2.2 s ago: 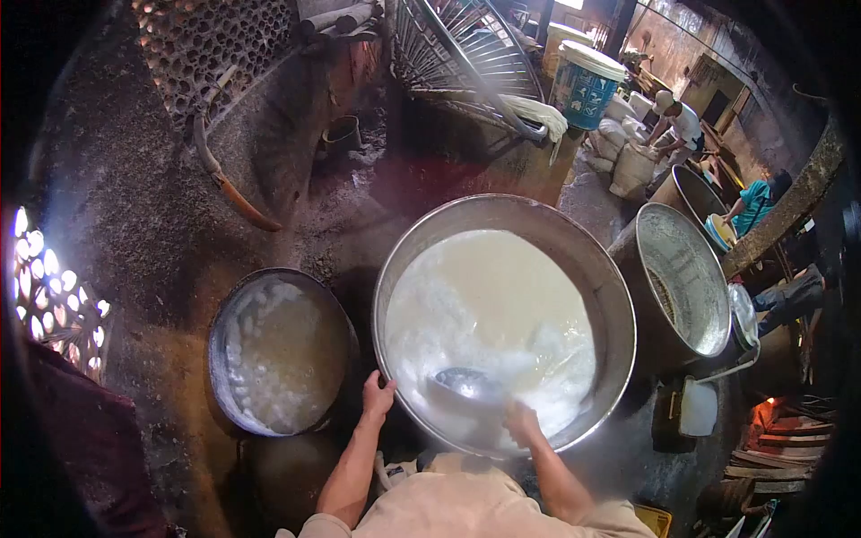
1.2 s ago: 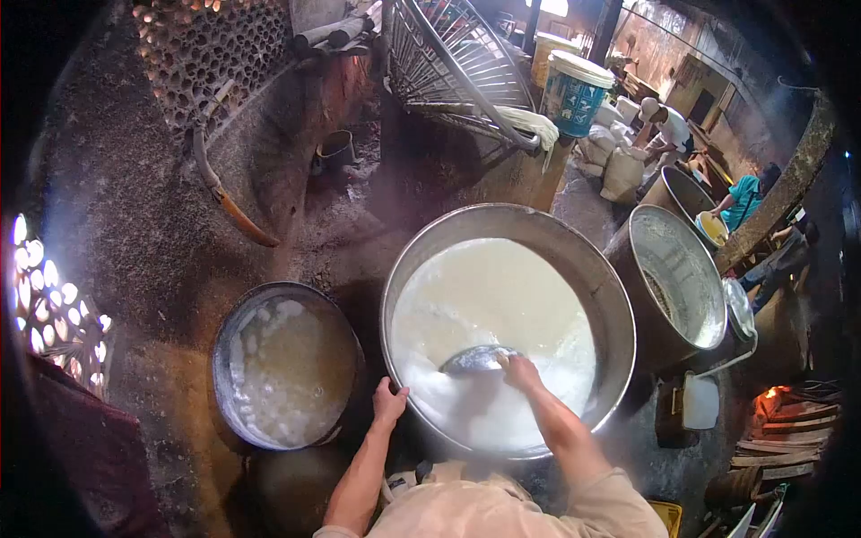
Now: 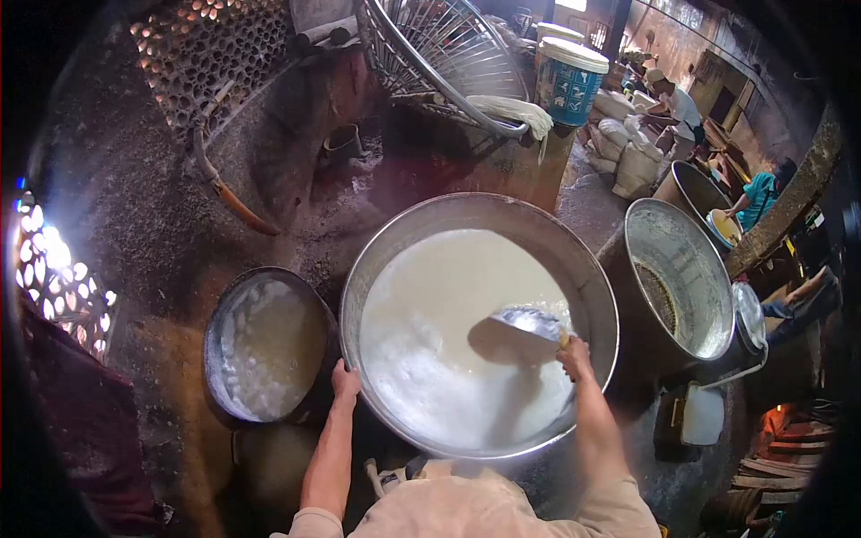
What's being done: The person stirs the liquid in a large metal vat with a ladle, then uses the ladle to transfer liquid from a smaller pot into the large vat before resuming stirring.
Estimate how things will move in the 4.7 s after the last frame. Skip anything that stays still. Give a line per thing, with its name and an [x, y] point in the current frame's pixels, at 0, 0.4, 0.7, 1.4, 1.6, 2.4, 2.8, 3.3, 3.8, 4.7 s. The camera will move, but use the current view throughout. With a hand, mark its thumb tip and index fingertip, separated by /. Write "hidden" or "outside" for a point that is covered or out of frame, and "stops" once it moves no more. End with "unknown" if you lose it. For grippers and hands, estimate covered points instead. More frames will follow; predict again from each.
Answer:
metal ladle with wooden handle: [530, 324] [471, 363] [429, 381] [407, 297] [419, 328] [537, 393] [554, 313] [480, 357] [424, 385] [434, 348]
right hand: [563, 349]/[564, 343] [503, 389]/[506, 386] [461, 414]/[468, 410] [437, 312]/[441, 303] [451, 340]/[446, 327] [574, 412]/[574, 396] [586, 345]/[588, 334] [513, 382]/[516, 377] [456, 421]/[462, 410] [458, 348]/[469, 353]

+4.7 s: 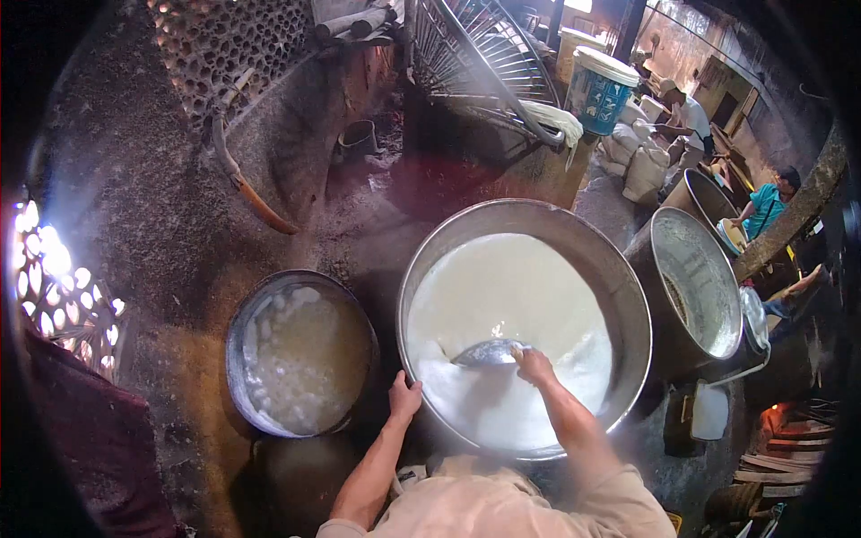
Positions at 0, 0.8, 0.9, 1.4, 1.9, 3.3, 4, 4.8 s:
metal ladle with wooden handle: [490, 354] [594, 392] [608, 372] [557, 344] [497, 385] [534, 387] [606, 331] [508, 383]
right hand: [515, 354]/[523, 358] [637, 403]/[635, 391] [652, 387]/[648, 374] [589, 365]/[589, 361] [528, 411]/[533, 400] [553, 401]/[554, 389] [643, 359]/[642, 344] [541, 407]/[542, 404]

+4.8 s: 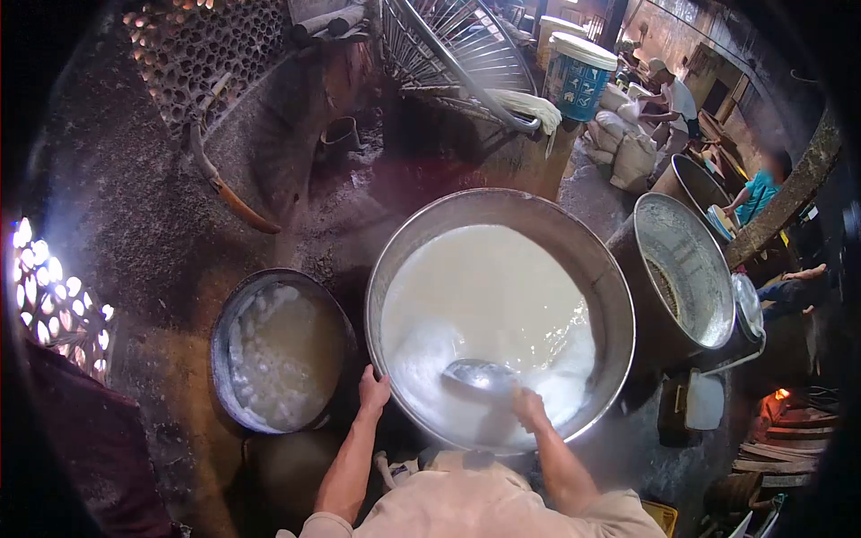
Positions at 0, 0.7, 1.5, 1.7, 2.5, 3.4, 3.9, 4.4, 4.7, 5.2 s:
metal ladle with wooden handle: [482, 377] [431, 292] [517, 383] [548, 395] [538, 337] [458, 405] [551, 452] [489, 428] [333, 300] [279, 299]
left hand: [386, 371]/[373, 361] [390, 374]/[379, 365] [389, 373]/[374, 361] [386, 373]/[373, 361] [385, 370]/[374, 360] [393, 376]/[381, 366] [390, 373]/[381, 363] [364, 397]/[361, 384] [284, 430]/[284, 424] [275, 434]/[264, 433]
right hand: [516, 401]/[517, 398] [480, 319]/[481, 301] [538, 396]/[540, 387] [573, 412]/[574, 401] [571, 358]/[571, 351] [495, 436]/[504, 423] [610, 481]/[612, 454] [597, 480]/[606, 422] [355, 375]/[365, 378] [309, 310]/[320, 314]

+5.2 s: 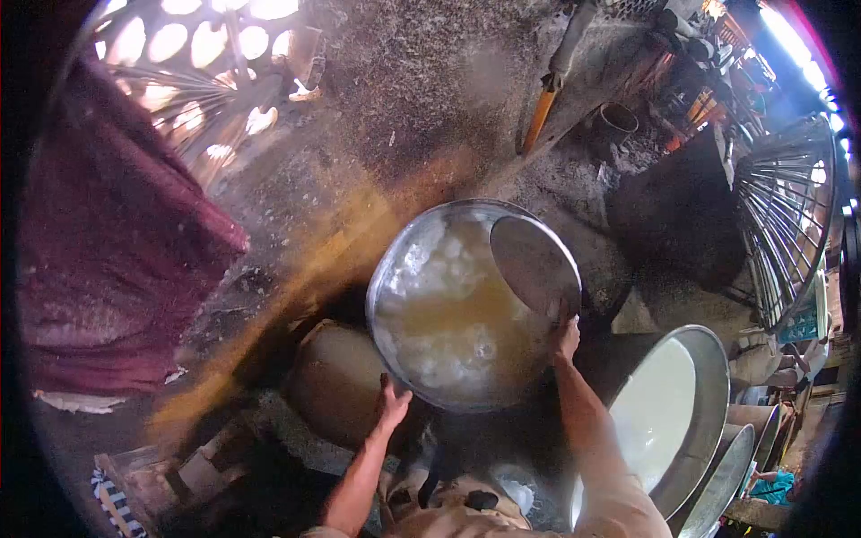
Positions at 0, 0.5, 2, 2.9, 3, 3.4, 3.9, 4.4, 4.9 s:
metal ladle with wooden handle: [534, 266] [458, 314] [635, 459] [648, 407] [620, 378] [533, 278] [459, 313] [563, 367] [650, 456]
left hand: [409, 389]/[390, 370] [416, 393]/[391, 370] [584, 443]/[582, 430] [539, 418]/[535, 408] [506, 409]/[499, 400] [367, 417]/[363, 411] [346, 440]/[343, 435] [429, 412]/[426, 402] [580, 443]/[576, 428]
right hand: [562, 315]/[561, 322] [460, 368]/[463, 368] [603, 498]/[604, 499] [600, 477]/[598, 478] [585, 451]/[584, 450] [558, 321]/[562, 320] [460, 367]/[457, 372] [567, 445]/[570, 443] [624, 506]/[623, 506]

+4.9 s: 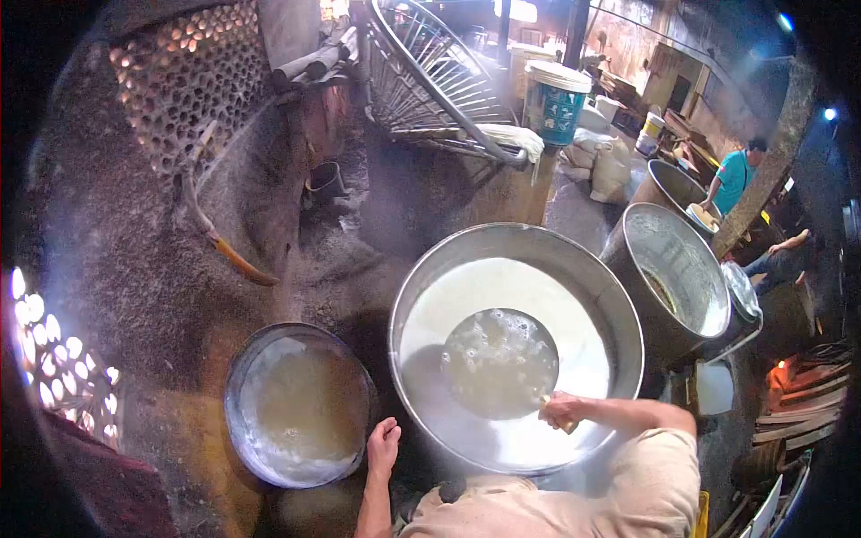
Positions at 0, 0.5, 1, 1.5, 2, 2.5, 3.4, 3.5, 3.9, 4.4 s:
metal ladle with wooden handle: [500, 363] [530, 376] [503, 373] [332, 359] [312, 386] [293, 424] [468, 365] [493, 363] [518, 368] [538, 367]
left hand: [396, 425]/[390, 417] [420, 420]/[405, 412] [419, 421]/[403, 412] [320, 459]/[318, 456] [291, 537]/[294, 537] outside [376, 440]/[372, 432] [393, 435]/[388, 426] [410, 421]/[400, 412] [410, 414]/[402, 412]
right hand: [538, 414]/[541, 414] [532, 426]/[533, 423] [468, 412]/[472, 415] [368, 417]/[373, 420] [342, 400]/[349, 402] [332, 454]/[335, 454] [519, 409]/[523, 409] [533, 408]/[535, 409] [535, 416]/[538, 414] [557, 409]/[560, 409]

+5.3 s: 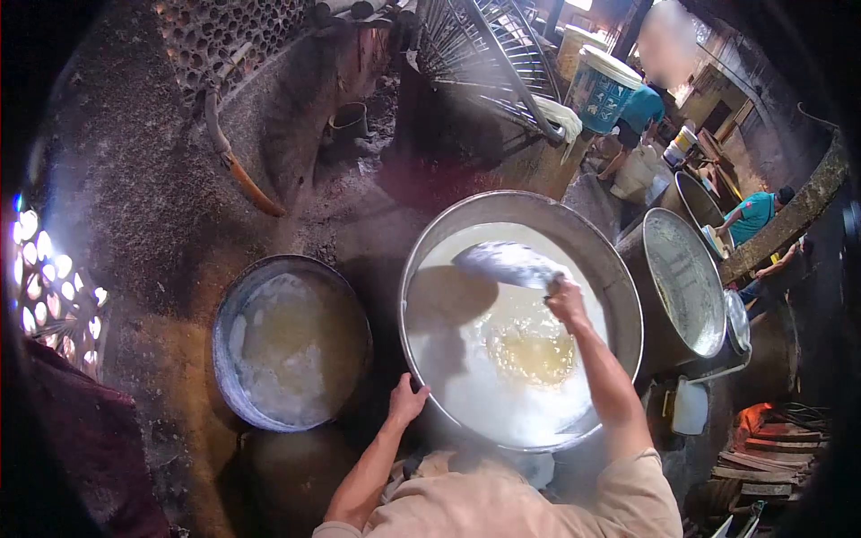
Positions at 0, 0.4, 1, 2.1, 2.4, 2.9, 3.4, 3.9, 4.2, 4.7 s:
metal ladle with wooden handle: [509, 265] [462, 295] [521, 367] [588, 315] [553, 345] [491, 381] [471, 302] [478, 339] [518, 371] [593, 384]
right hand: [552, 292]/[554, 285] [492, 307]/[493, 299] [541, 374]/[541, 370] [614, 337]/[615, 332] [582, 363]/[584, 358] [528, 407]/[531, 403] [522, 331]/[526, 324] [513, 344]/[511, 343] [544, 379]/[539, 375] [624, 389]/[624, 386]

